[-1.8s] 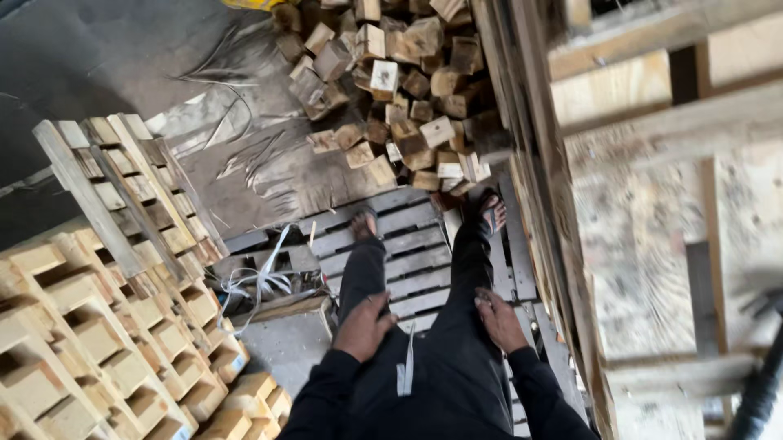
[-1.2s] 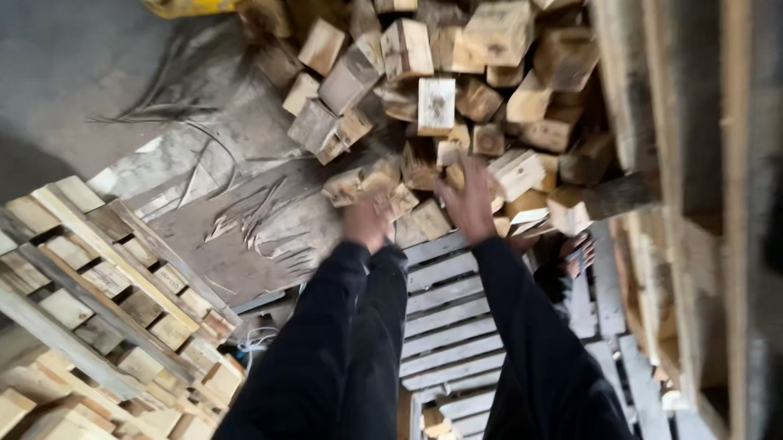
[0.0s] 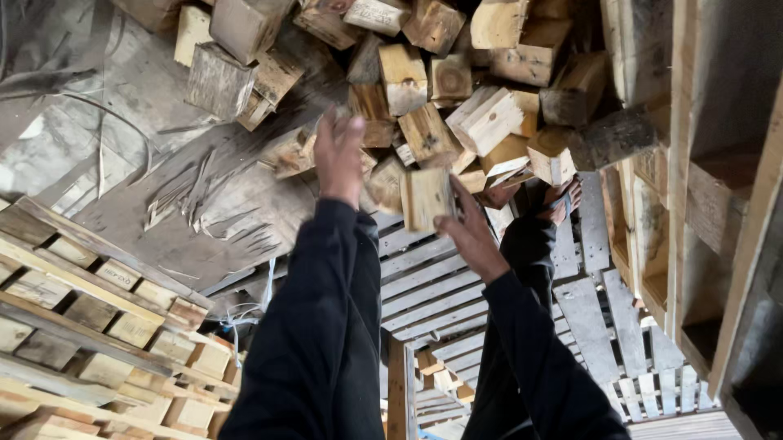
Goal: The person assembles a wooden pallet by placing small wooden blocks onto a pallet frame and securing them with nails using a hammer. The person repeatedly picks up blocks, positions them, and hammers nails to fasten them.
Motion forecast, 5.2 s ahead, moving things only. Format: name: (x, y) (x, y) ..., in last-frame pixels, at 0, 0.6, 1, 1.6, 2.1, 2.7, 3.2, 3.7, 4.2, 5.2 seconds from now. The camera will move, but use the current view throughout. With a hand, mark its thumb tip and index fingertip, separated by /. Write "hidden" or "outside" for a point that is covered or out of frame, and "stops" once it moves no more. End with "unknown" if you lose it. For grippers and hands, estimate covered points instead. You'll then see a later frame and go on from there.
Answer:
whitish wooden block with a rust streak: (403, 77) (379, 85) (345, 171) (385, 189) outside outside stops
pale wooden block with ringed end grain: (487, 120) (487, 120) (481, 124) (505, 192) hidden outside hidden hidden hidden outside
brown and yellow wooden block: (428, 132) (428, 132) (428, 132) (428, 132) (428, 132) (428, 132) (428, 132) (398, 126) (536, 334) outside
tan wooden block with a ridged side: (428, 199) (501, 132) (307, 58) (319, 79) (319, 79) (319, 79) (319, 79) (319, 79) (319, 79) hidden
left hand: (363, 112)/(329, 106) (359, 89)/(365, 75) (315, 187)/(331, 167) (352, 215)/(374, 183) outside outside (485, 321)/(488, 307) (436, 281)/(435, 259) outside outside
right hand: (439, 221)/(455, 178) (512, 163)/(536, 120) (474, 147)/(490, 100) (546, 169)/(510, 153) unknown

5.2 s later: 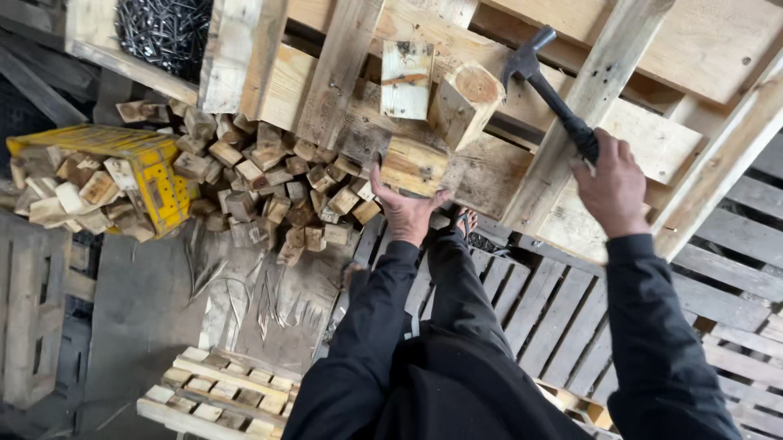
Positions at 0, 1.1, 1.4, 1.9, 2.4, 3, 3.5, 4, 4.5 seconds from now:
black claw hammer: (553, 98) (575, 96) (568, 88) (561, 87) (566, 110) (566, 110) (566, 110) (566, 110) (588, 118)
pale wooden block with ringed end grain: (465, 105) (465, 105) (465, 105) (465, 105) (465, 104) (479, 164) (459, 155) stops
brown and yellow wooden block: (414, 166) (426, 184) (415, 172) (410, 169) (375, 185) (360, 180) (369, 216) (413, 173) (466, 155)
left hand: (452, 193)/(373, 165) (401, 183)/(429, 192) (375, 172)/(423, 182) (389, 186)/(420, 182) (387, 210)/(345, 189) (362, 206)/(327, 182) (373, 243)/(337, 217) (421, 210)/(371, 172) (463, 196)/(429, 146)
right hand: (576, 157)/(600, 131) (571, 159)/(597, 133) (567, 154)/(595, 129) (558, 147)/(587, 123) (471, 116)/(503, 64) (479, 196)/(521, 133) (469, 184)/(467, 138) (494, 189)/(476, 146) (579, 172)/(587, 157)

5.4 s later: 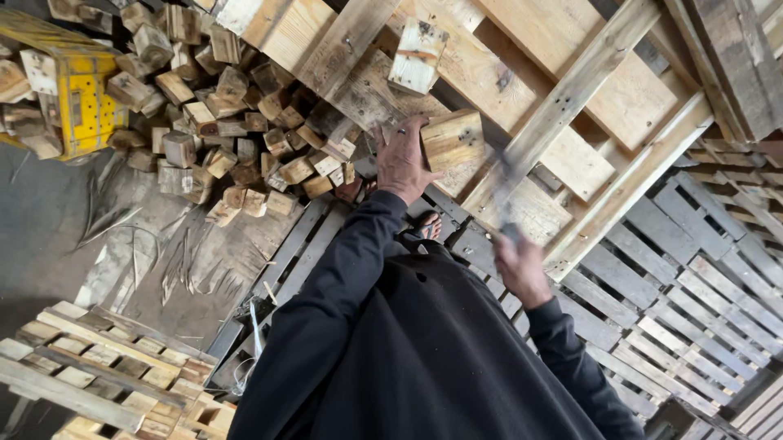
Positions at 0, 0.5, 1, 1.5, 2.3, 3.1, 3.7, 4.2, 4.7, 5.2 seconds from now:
black claw hammer: (504, 196) (479, 197) (508, 207) (488, 206) (490, 216) (470, 189) (478, 185) (513, 200) (469, 206) (458, 200)
whitish wooden block with a rust streak: (417, 55) (417, 55) (417, 55) (417, 55) (417, 55) (417, 55) (417, 55) (417, 55) (417, 55) (398, 85)
brown and yellow wooden block: (453, 139) (447, 139) (418, 112) (422, 144) hidden (427, 141) (430, 139) (494, 62) (513, 52) (513, 52)
left hand: (443, 175)/(424, 121) (443, 171)/(416, 116) (402, 118)/(401, 117) (380, 120)/(424, 162) (415, 135)/(469, 147) (414, 175)/(409, 127) (420, 173)/(412, 122) (505, 106)/(464, 24) (427, 114)/(363, 81) (378, 110)/(364, 99)
right hand: (495, 227)/(495, 228) (478, 231)/(482, 240) (497, 243)/(492, 250) (480, 244)/(475, 250) (479, 258)/(473, 267) (475, 234)/(481, 243) (473, 224)/(475, 231) (493, 242)/(481, 250) (458, 243)/(457, 248) (452, 237)/(456, 244)

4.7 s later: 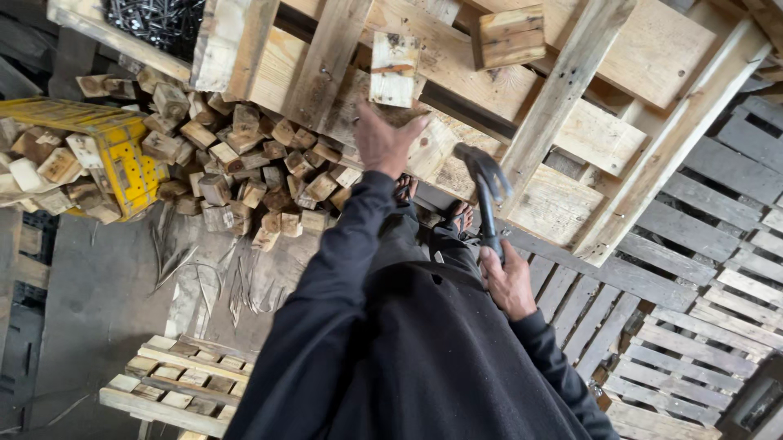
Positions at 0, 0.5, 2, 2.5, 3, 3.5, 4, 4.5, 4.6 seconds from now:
black claw hammer: (486, 208) (474, 201) (772, 323) (780, 320) (497, 161) (548, 138) (534, 143) stops
whitish wooden block with a rust streak: (394, 68) (380, 102) (436, 121) (441, 110) (447, 110) (425, 128) (431, 140) (397, 128) (386, 122)
left hand: (426, 115)/(353, 94) (369, 128)/(357, 114) (445, 159)/(401, 115) (451, 154)/(406, 112) (457, 146)/(407, 94) (422, 162)/(389, 113) (424, 189)/(413, 133) (401, 153)/(353, 121) (396, 152)/(348, 129)
right hand: (482, 246)/(484, 249) (475, 240)/(483, 245) (647, 298)/(645, 261) (674, 305)/(660, 271) (510, 209)/(512, 217) (548, 176)/(571, 171) (443, 145)/(445, 134) (641, 122)/(630, 126) (629, 133)/(615, 126)

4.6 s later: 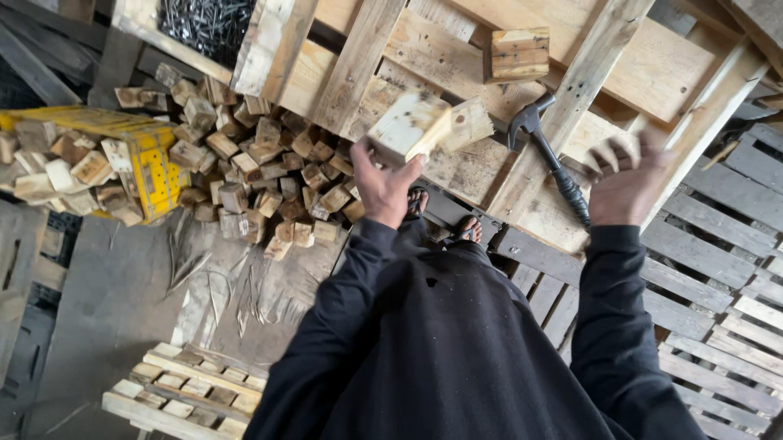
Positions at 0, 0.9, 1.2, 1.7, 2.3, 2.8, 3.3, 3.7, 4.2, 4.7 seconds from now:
black claw hammer: (548, 155) (573, 163) (619, 214) (563, 190) (538, 177) (559, 212) (554, 224) (554, 225) (552, 227) (546, 223)
whitish wooden block with a rust streak: (410, 127) (456, 132) (458, 131) (459, 133) (463, 131) (409, 72) (417, 67) stops
pale wooden block with ringed end grain: (465, 125) (465, 125) (465, 125) (465, 125) (465, 125) (465, 125) (467, 130) (480, 171) (463, 172) (483, 184)
left hand: (417, 157)/(372, 135) (456, 166)/(423, 125) (457, 162)/(424, 124) (455, 168)/(425, 129) (458, 178)/(416, 126) (424, 102)/(362, 74) (460, 162)/(430, 125) (468, 201)/(452, 156) (476, 199)/(440, 186) (468, 224)/(467, 162)
right hand: (642, 148)/(628, 142) (572, 209)/(565, 214) (546, 218)/(551, 214) (531, 205)/(529, 210) (526, 225)/(522, 239) (543, 249)/(534, 259) (538, 240)/(532, 254) (537, 239)/(531, 253) (536, 242)/(529, 253) (524, 236)/(521, 248)

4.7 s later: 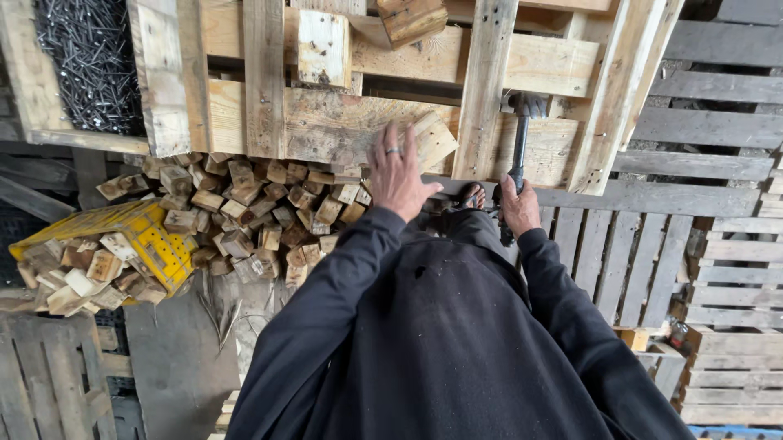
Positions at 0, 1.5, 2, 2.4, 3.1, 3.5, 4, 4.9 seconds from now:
black claw hammer: (519, 153) (563, 61) stops
whitish wooden block with a rust streak: (323, 49) (323, 49) (325, 68) (395, 148) (421, 158) (417, 159) (430, 154) (306, 146)
brown and yellow wooden block: (411, 18) (424, 9) (520, 163) stops
left hand: (437, 185)/(407, 125) (431, 140)/(376, 61) (351, 107)/(305, 71) (392, 190)/(378, 120) (390, 158)/(394, 152) (391, 157)/(391, 147) (404, 156)/(402, 148) (281, 160)/(272, 152)
right hand: (502, 174)/(505, 187) (433, 51)/outside (516, 187)/(542, 145) (516, 185)/(542, 143) (446, 200)/(456, 161) (439, 203)/(445, 165) (449, 187)/(466, 115) (330, 174)/(320, 107)

